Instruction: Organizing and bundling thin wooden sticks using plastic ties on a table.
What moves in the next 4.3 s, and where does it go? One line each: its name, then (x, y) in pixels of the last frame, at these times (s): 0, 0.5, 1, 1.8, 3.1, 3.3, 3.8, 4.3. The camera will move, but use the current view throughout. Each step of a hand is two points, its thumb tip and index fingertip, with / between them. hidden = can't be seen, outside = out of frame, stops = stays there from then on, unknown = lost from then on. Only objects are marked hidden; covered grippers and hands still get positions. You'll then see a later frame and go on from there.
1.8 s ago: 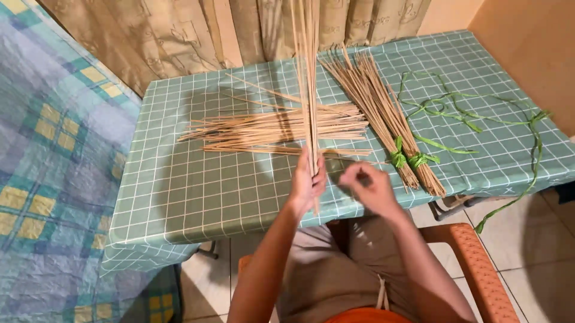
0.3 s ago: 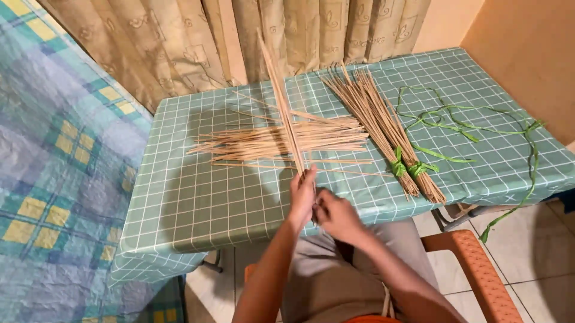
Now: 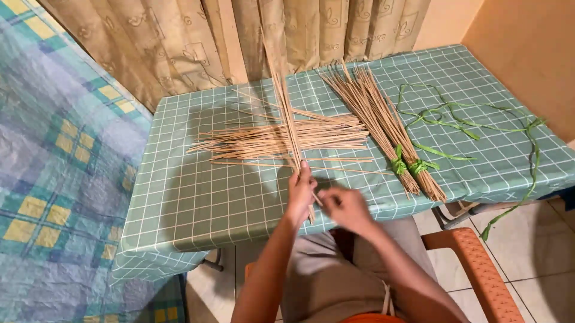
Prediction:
untied bunch of thin wooden sticks: (289, 126) (290, 125) (297, 123) (292, 129) (275, 114) (278, 115) (296, 136) (281, 135)
thin wooden stick: (305, 168) (288, 171) (320, 140) hidden hidden hidden hidden hidden
thin wooden stick: (295, 160) (295, 160) (295, 160) (295, 160) (307, 165) (309, 135) hidden hidden
left hand: (305, 162)/(313, 174) (301, 166)/(314, 179) (303, 166)/(318, 172) (305, 166)/(315, 173) (284, 165)/(305, 176) (285, 166)/(309, 179) (314, 168)/(316, 176) (303, 165)/(310, 172)
right hand: (326, 199)/(323, 200) (349, 184)/(349, 181) (391, 181)/(380, 172) (325, 201)/(318, 200) (381, 176)/(373, 175) (377, 181)/(369, 176) (323, 200)/(321, 196) (316, 228)/(325, 220)

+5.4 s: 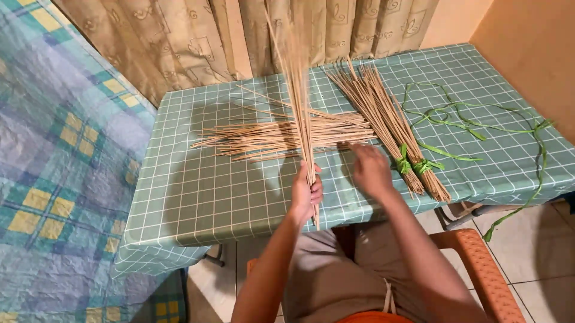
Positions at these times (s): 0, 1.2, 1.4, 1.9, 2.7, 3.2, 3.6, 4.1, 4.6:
untied bunch of thin wooden sticks: (302, 121) (301, 120) (301, 118) (293, 126) (300, 116) (304, 114) (297, 113) (292, 115) (290, 118)
thin wooden stick: hidden hidden hidden hidden (303, 152) (293, 157) (305, 163) (344, 163) (369, 120)
left hand: (300, 160)/(319, 171) (319, 163)/(318, 168) (317, 162)/(320, 173) (311, 161)/(315, 169) (302, 159)/(316, 168) (304, 159)/(318, 170) (302, 160)/(316, 169) (299, 159)/(312, 169) (297, 158)/(311, 168)
right hand: (357, 164)/(348, 151) (330, 197)/(325, 192) (323, 201)/(324, 195) (319, 208)/(326, 209) (330, 186)/(330, 184) (358, 173)/(352, 168) (377, 183)/(370, 171) (419, 173)/(412, 165) (389, 173)/(387, 170)

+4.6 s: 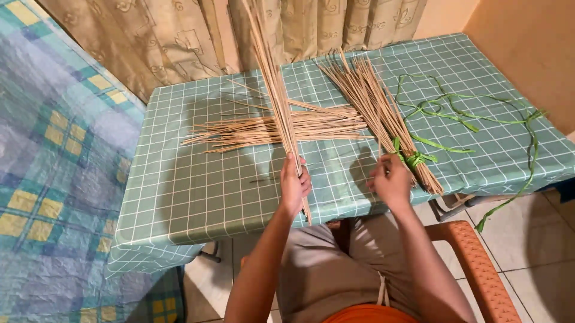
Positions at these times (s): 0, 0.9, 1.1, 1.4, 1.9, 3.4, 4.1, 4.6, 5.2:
untied bunch of thin wooden sticks: (281, 112) (275, 117) (280, 116) (294, 115) (272, 117) (291, 113) (282, 116) (274, 116) (267, 120)
thin wooden stick: (361, 112) (415, 85) (383, 99) hidden hidden hidden hidden hidden hidden
left hand: (289, 152)/(304, 163) (295, 153)/(298, 163) (300, 153)/(301, 162) (316, 158)/(316, 166) (296, 152)/(305, 163) (302, 157)/(320, 158) (308, 160)/(312, 164) (310, 161)/(309, 161) (298, 154)/(305, 158)
right hand: (381, 166)/(379, 162) (404, 155)/(417, 138) (372, 165)/(377, 149) (316, 200)/(316, 188) (310, 221)/(310, 198) (376, 171)/(371, 158) (317, 214)/(313, 192) (321, 212)/(319, 201) (328, 223)/(325, 209)

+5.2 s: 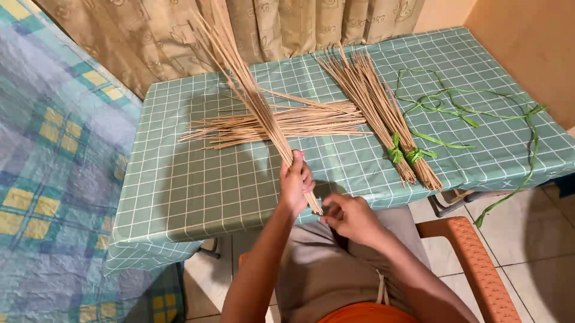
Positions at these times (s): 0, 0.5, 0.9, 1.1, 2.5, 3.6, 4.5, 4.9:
untied bunch of thin wooden sticks: (265, 117) (263, 116) (269, 116) (275, 116) (280, 113) (278, 116) (279, 120) (266, 122)
left hand: (297, 151)/(304, 155) (296, 150)/(302, 156) (301, 152)/(307, 158) (300, 153)/(312, 160) (290, 152)/(314, 163) (319, 159)/(313, 165) (301, 151)/(306, 173) (296, 153)/(303, 173)
right hand: (327, 220)/(324, 206) (323, 224)/(323, 215) (326, 231)/(326, 222) (321, 227)/(325, 215) (357, 145)/(360, 130) (312, 181)/(311, 179) (326, 202)/(319, 178) (327, 237)/(333, 217)

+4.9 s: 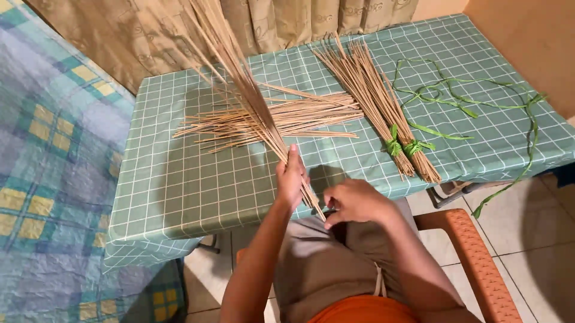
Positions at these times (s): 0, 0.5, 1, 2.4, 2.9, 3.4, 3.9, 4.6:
untied bunch of thin wooden sticks: (261, 115) (271, 110) (274, 106) (263, 103) (263, 103) (265, 101) (272, 101) (272, 107)
left hand: (293, 147)/(301, 167) (293, 147)/(305, 166) (276, 144)/(302, 160) (271, 145)/(292, 164) (269, 144)/(292, 162) (276, 143)/(301, 155) (303, 145)/(309, 164) (302, 146)/(310, 163)
right hand: (325, 231)/(331, 210) (318, 220)/(331, 206) (314, 216)/(316, 207) (349, 153)/(345, 146) (387, 129)/(395, 128) (375, 138)/(384, 150) (307, 189)/(308, 178) (342, 166)/(338, 156)

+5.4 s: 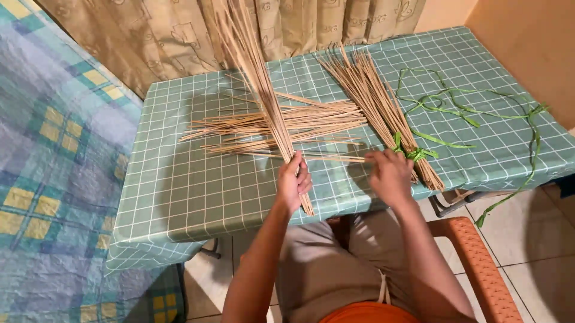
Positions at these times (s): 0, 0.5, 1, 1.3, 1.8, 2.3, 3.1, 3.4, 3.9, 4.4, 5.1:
untied bunch of thin wooden sticks: (271, 109) (266, 111) (267, 110) (262, 110) (249, 107) (256, 112) (268, 115) (268, 115) (267, 116) (258, 120) (253, 115)
thin wooden stick: (301, 156) (313, 160) (310, 131) (317, 85) (245, 121) hidden hidden hidden hidden hidden hidden
left hand: (298, 150)/(305, 167) (296, 151)/(301, 170) (298, 153)/(304, 171) (297, 152)/(302, 168) (286, 150)/(298, 144) (297, 147)/(300, 162) (298, 150)/(303, 167) (299, 152)/(302, 168) (298, 152)/(301, 168) (291, 151)/(295, 167) (290, 148)/(305, 169)
right hand: (377, 170)/(368, 160) (396, 168)/(383, 160) (387, 174)/(374, 154) (379, 166)/(370, 156) (317, 193)/(311, 187) (308, 200)/(304, 192) (348, 165)/(348, 146) (346, 163)/(344, 142) (351, 163)/(350, 161) (399, 142)/(404, 145) (305, 196)/(305, 199)

